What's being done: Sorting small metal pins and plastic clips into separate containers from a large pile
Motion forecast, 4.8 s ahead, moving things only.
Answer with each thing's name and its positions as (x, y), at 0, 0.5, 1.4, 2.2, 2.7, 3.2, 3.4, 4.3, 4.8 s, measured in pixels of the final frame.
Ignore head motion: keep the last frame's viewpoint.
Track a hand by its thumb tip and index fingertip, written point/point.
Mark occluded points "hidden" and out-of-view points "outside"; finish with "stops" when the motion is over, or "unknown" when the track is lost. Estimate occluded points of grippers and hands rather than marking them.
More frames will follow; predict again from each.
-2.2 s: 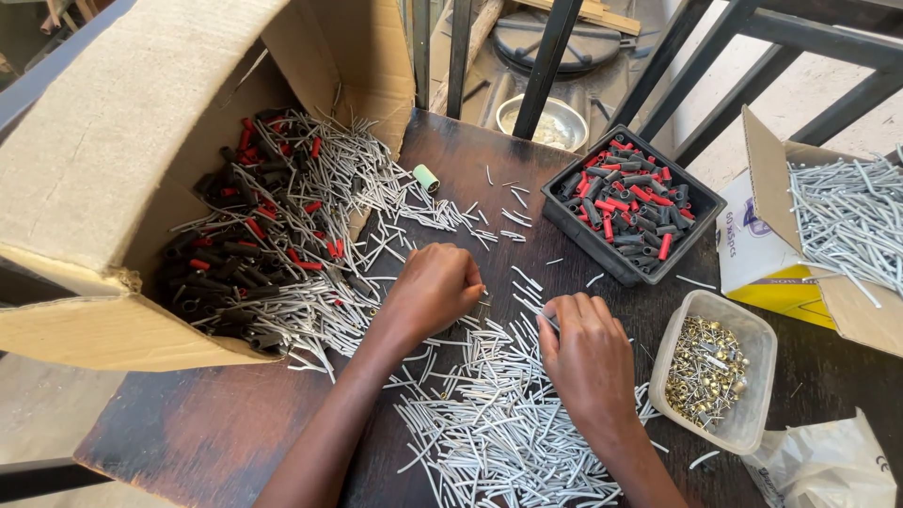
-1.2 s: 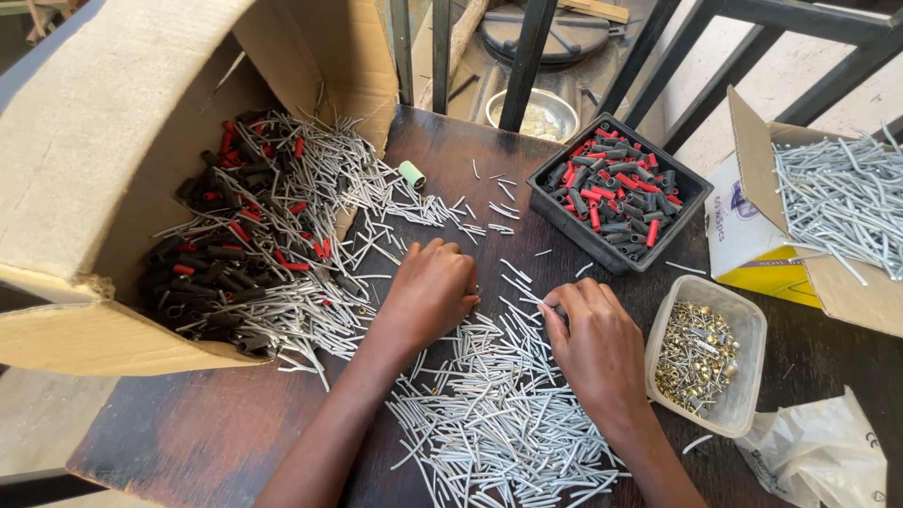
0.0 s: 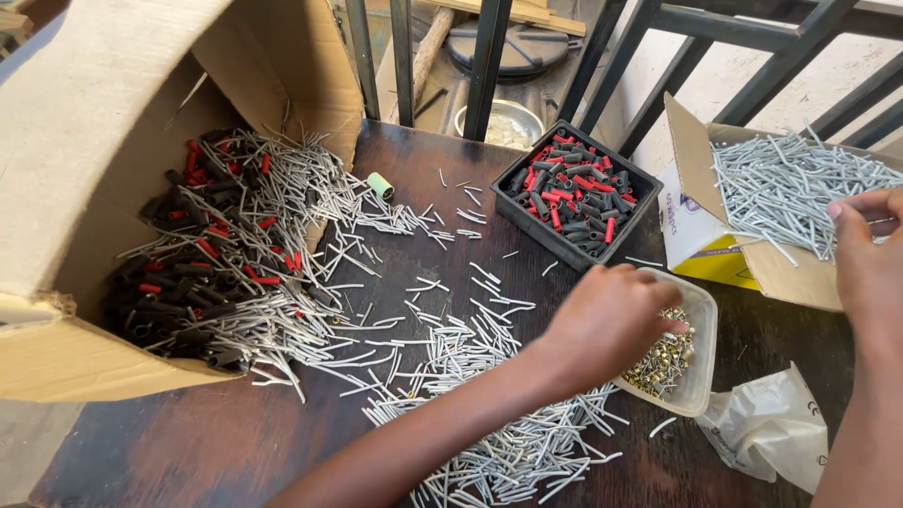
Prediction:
left hand: (684, 333)/(674, 308) (468, 279)/(461, 276) (475, 300)/(470, 302) (684, 359)/(686, 356) (422, 305)/(421, 303) (427, 311)/(417, 313) (426, 303)/(416, 306) (428, 303)/(429, 301) (533, 358)/(532, 342)
right hand: (829, 207)/(841, 208) (530, 306)/(527, 299) (508, 330)/(509, 322) (855, 235)/(851, 233) (533, 297)/(530, 298) (476, 340)/(481, 335) (485, 342)/(488, 340) (498, 330)/(500, 332) (671, 274)/(669, 243)

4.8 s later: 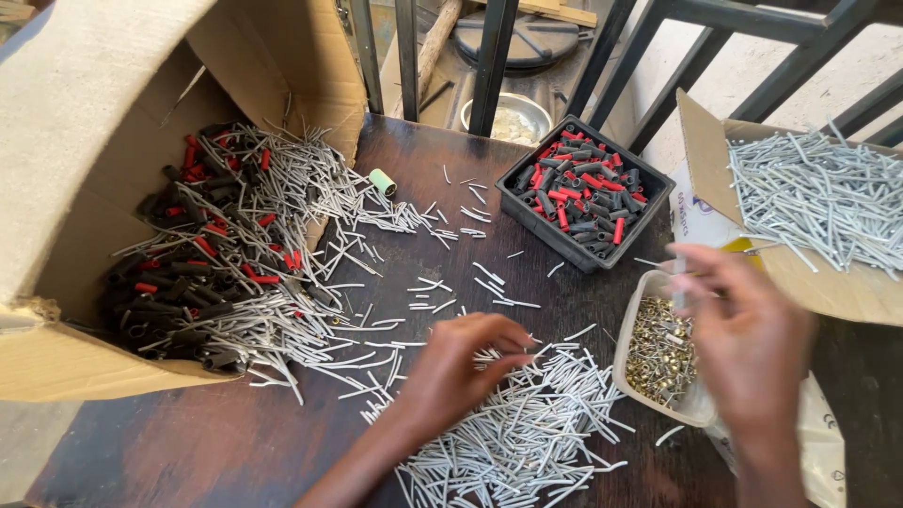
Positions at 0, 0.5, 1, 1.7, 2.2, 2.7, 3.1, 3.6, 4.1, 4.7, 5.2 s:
pile of short white pins: (501, 426) (501, 426) (501, 426) (501, 426) (501, 426) (501, 426) (501, 426) (501, 426) (501, 426) (477, 413) (468, 411)
short white pin: hidden hidden hidden hidden (584, 342) (616, 311) (755, 249) hidden hidden hidden hidden
long white pin: (679, 279) (795, 255) hidden hidden hidden hidden hidden hidden hidden hidden hidden
left hand: (533, 361)/(532, 346) (662, 336)/(680, 307) (517, 315)/(513, 306) (571, 337)/(558, 334) (575, 343)/(559, 338) (605, 316)/(596, 305) (750, 262)/(748, 237) (685, 179)/(715, 138) (441, 336)/(429, 335) (428, 477)/(433, 450) (417, 374)/(424, 346)
right hand: (679, 277)/(677, 244) (780, 246)/(770, 227) (607, 327)/(597, 327) (605, 327)/(603, 324) (691, 312)/(694, 311) (721, 326)/(724, 324) (704, 343)/(700, 330) (708, 334)/(694, 325) (538, 367)/(528, 356) (480, 363)/(485, 309) (452, 377)/(458, 316)

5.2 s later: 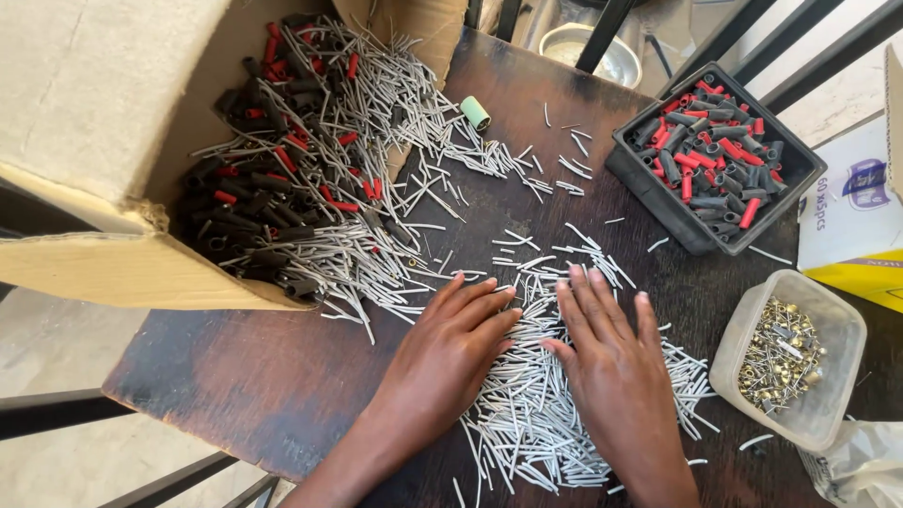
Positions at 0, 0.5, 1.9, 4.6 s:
pile of short white pins: (543, 381) (539, 376) (577, 402) (577, 402)
left hand: (511, 341)/(521, 311) (494, 324)/(498, 322) (775, 366)/(764, 341) (704, 293)/(680, 291)
right hand: (540, 347)/(557, 284) (559, 355)/(561, 341) outside outside

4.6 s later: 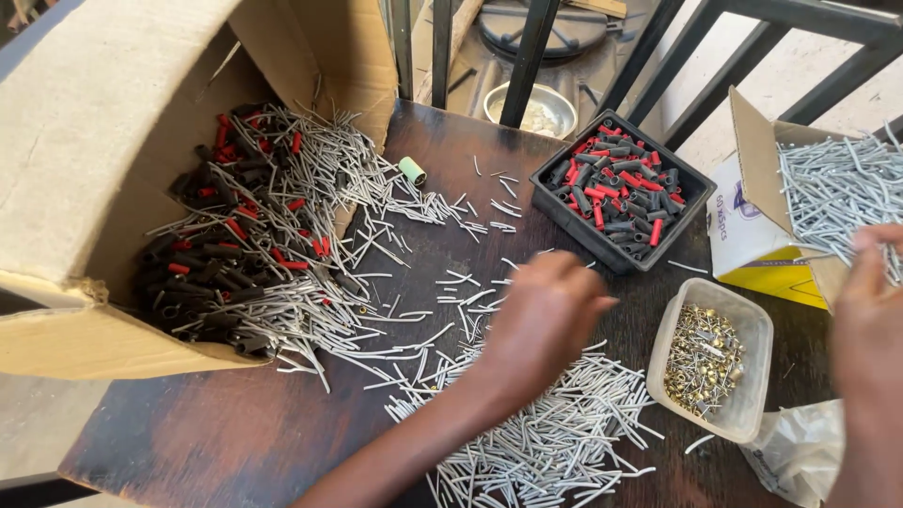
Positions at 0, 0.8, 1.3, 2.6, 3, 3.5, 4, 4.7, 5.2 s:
left hand: (609, 302)/(591, 304) (502, 316)/(494, 318) (516, 318)/(505, 300) (717, 370)/(704, 369) (737, 384)/(742, 354) (485, 305)/(480, 301) (529, 354)/(537, 353) (558, 362)/(553, 359) (546, 366)/(538, 347)
right hand: (863, 236)/(858, 242) (530, 362)/(538, 354) (540, 362)/(543, 351) outside (895, 244)/(886, 237) (614, 314)/(613, 308) (560, 344)/(552, 324) (559, 354)/(554, 327) (556, 358)/(555, 335)

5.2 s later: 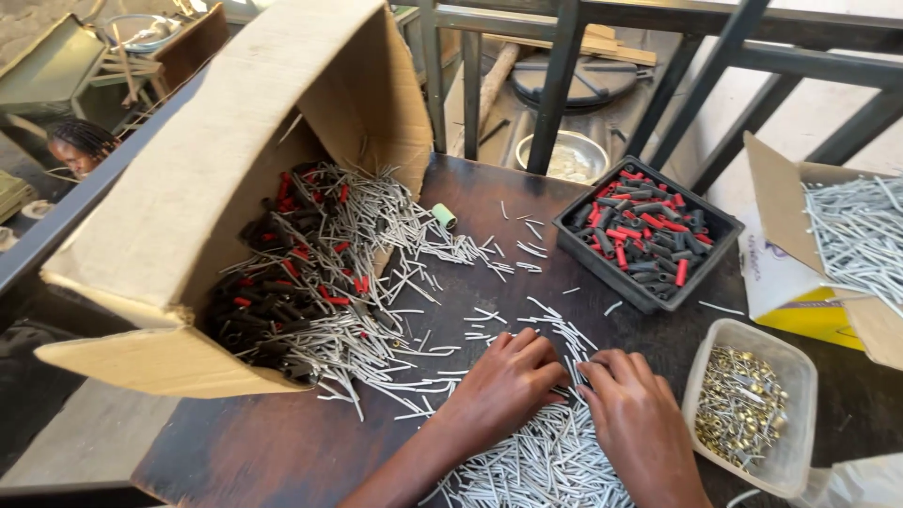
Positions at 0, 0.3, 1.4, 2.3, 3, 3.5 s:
left hand: (566, 401)/(557, 382) (564, 390)/(553, 387) (543, 376)/(540, 377) (536, 349)/(534, 349) (567, 387)/(561, 388) (569, 388)/(557, 382)
right hand: (578, 394)/(577, 371) (584, 394)/(581, 370) (581, 383)/(582, 368) (600, 371)/(599, 352) (596, 371)/(597, 360) (598, 373)/(596, 364)

